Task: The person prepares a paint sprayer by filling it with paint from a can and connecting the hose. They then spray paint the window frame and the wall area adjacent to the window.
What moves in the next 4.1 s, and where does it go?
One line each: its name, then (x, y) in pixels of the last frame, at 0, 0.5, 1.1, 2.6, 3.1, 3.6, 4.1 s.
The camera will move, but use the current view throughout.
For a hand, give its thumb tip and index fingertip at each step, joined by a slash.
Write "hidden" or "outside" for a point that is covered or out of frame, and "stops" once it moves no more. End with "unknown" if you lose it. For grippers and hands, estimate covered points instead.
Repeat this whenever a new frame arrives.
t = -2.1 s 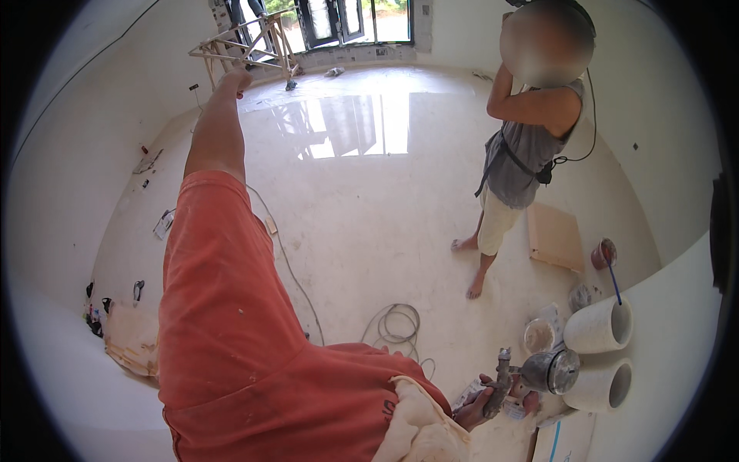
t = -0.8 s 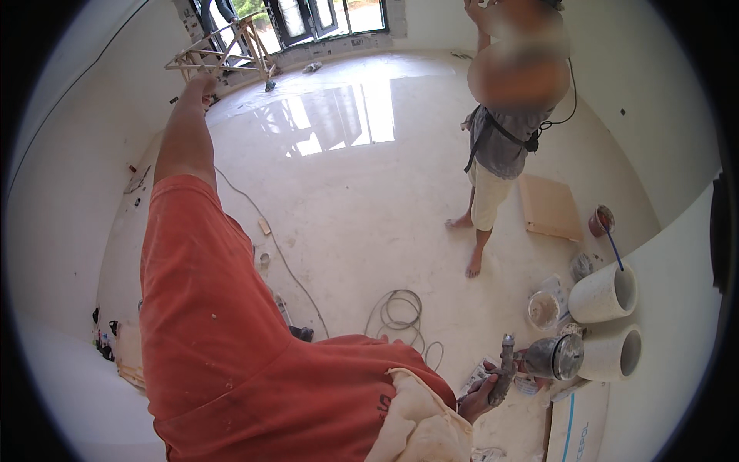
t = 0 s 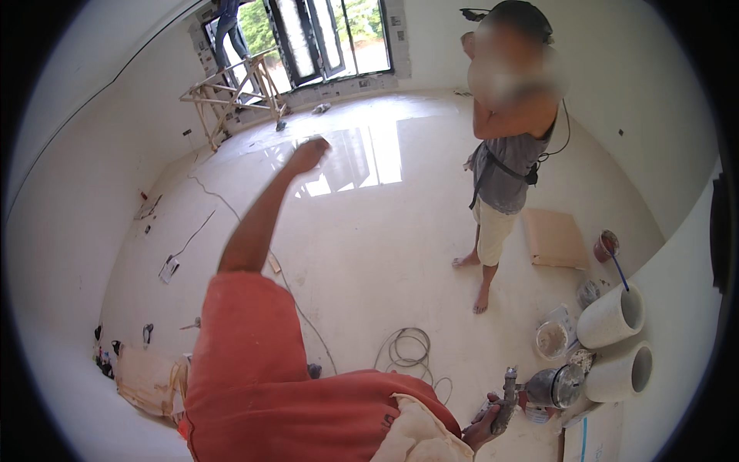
metal spray gun with paint cup: (527, 393) (535, 425) outside hidden hidden hidden hidden
left hand: (310, 157)/(313, 155) (519, 402)/(510, 407) outside unknown
right hand: (497, 404)/(492, 398) (502, 441)/(505, 430) outside unknown

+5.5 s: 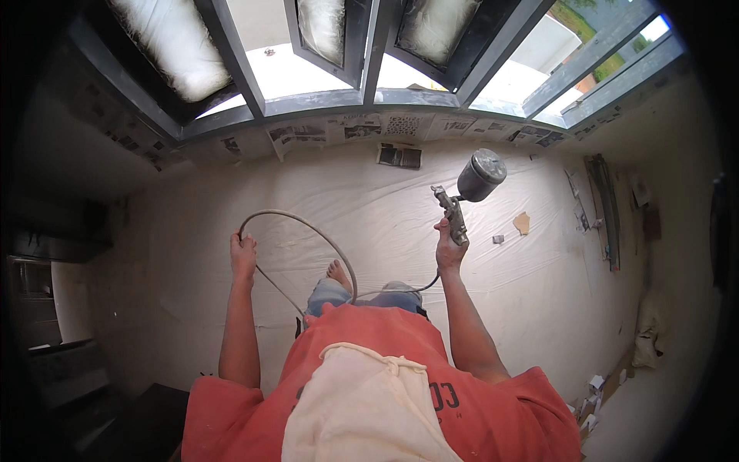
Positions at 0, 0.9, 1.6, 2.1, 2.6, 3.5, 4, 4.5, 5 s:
metal spray gun with paint cup: (461, 199) (331, 85) (204, 90) (181, 90) (179, 99) (167, 94) (133, 86) (115, 93) (113, 89)
long gray air hose: (303, 222) (247, 155) (197, 197) (204, 171) (211, 150) (184, 171) (126, 140) hidden hidden
left hand: (250, 236)/(245, 231) (204, 96)/(201, 90) (228, 134)/(237, 129) (210, 128)/(216, 120) (201, 132)/(208, 130) (162, 180)/(168, 183) (115, 115)/(128, 111) (109, 105)/(119, 102) (103, 98)/(113, 93)
right hand: (442, 217)/(444, 210) (327, 104)/(330, 103) (202, 108)/(206, 109) (178, 107)/(182, 107) (175, 110)/(181, 111) (163, 108)/(166, 106) (126, 104)/(135, 98) (103, 117)/(107, 105) (109, 110)/(109, 100)

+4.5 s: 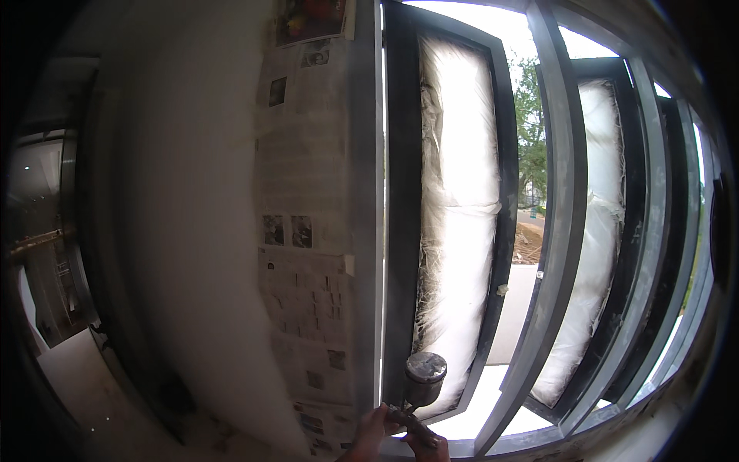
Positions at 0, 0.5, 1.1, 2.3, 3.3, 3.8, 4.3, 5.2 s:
metal spray gun with paint cup: (415, 407) (416, 400) (438, 375) (510, 140) (467, 1) outside outside outside
long gray air hose: hidden hidden outside (497, 365) (509, 277) (493, 260) (475, 248) (484, 253)
left hand: (380, 406)/(392, 411) (382, 395)/(398, 399) (396, 378)/(416, 375) outside/(416, 461) (442, 439)/(445, 432) (393, 458)/(397, 451) (386, 441)/(390, 432) (379, 454)/(392, 443)
right hand: (408, 436)/(410, 419) (413, 429)/(411, 413) (436, 405)/(430, 413) (519, 159)/(504, 177) (457, 3)/(457, 25) outside/(426, 2) outside outside

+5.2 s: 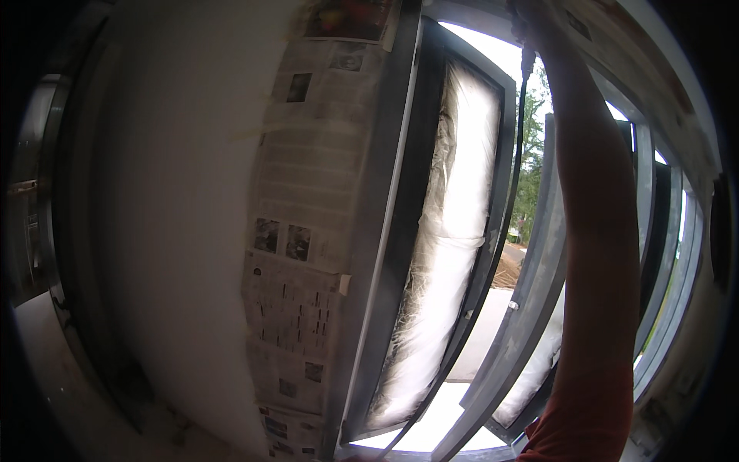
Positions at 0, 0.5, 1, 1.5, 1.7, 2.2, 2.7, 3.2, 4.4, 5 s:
metal spray gun with paint cup: (518, 12) (520, 32) (540, 98) (545, 54) (549, 51) (548, 65) (530, 192) (533, 202) (533, 86) (522, 122)
long gray air hose: (487, 295) (496, 331) (536, 386) (522, 362) (500, 341) (501, 355) (506, 429) (513, 437) (472, 293) (479, 328)
left hand: outside outside outside outside outside outside outside outside outside/(413, 459) outside/(416, 460)
right hand: outside/(512, 3) (501, 14)/(503, 15) (545, 109)/(544, 136) (543, 63)/(543, 77) (532, 32)/(534, 47) (532, 49)/(532, 71) (532, 207)/(527, 239) (533, 222)/(529, 245) (530, 61)/(525, 74) (515, 96)/(509, 111)

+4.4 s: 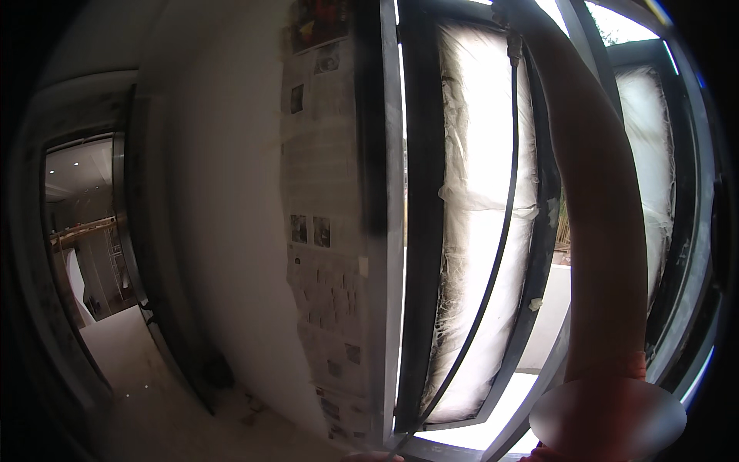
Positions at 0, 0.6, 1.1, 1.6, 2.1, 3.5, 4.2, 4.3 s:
metal spray gun with paint cup: (506, 9) (512, 55) (507, 149) (507, 254) (514, 140) (482, 53) (456, 311) (454, 317)
long gray air hose: (494, 271) (512, 314) (532, 405) (562, 427) (535, 399) (495, 327) outside outside
left hand: outside/(395, 455) outside/(403, 457) outside outside outside outside outside outside
right hand: outside (486, 28)/(492, 47) (507, 153)/(511, 174) (513, 270)/(517, 286) (521, 147)/(522, 165) (472, 56)/(475, 78) (448, 326)/(450, 338) (446, 335)/(447, 346)

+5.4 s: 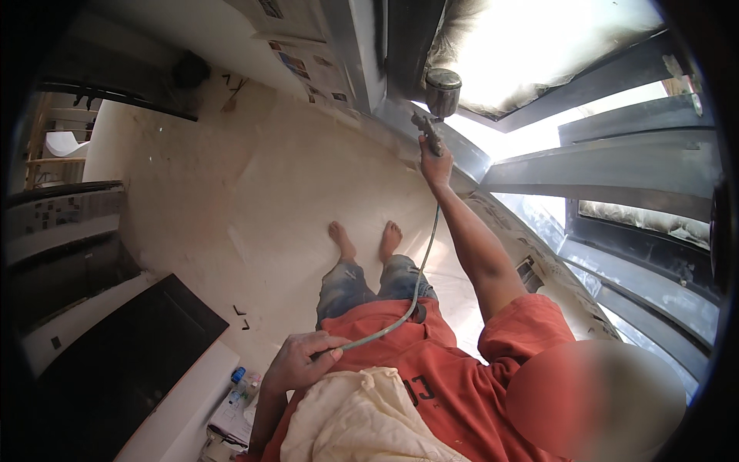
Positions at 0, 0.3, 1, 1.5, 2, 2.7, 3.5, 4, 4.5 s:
metal spray gun with paint cup: (434, 118) (431, 129) outside hidden hidden hidden hidden outside (445, 92)
long gray air hose: (415, 300) (422, 298) (462, 305) (538, 253) (650, 74) hidden (580, 224) (459, 340) (427, 322)
left hand: (339, 352)/(346, 342) (342, 351)/(349, 341) (329, 333)/(342, 324) (316, 329)/(329, 314) (293, 293)/(308, 269) (196, 275)/(214, 226) (288, 308)/(303, 293) (305, 357)/(322, 350) (323, 364)/(334, 353)
right hand: (421, 137)/(427, 138) (420, 148)/(427, 151) (511, 11)/(508, 23) unknown

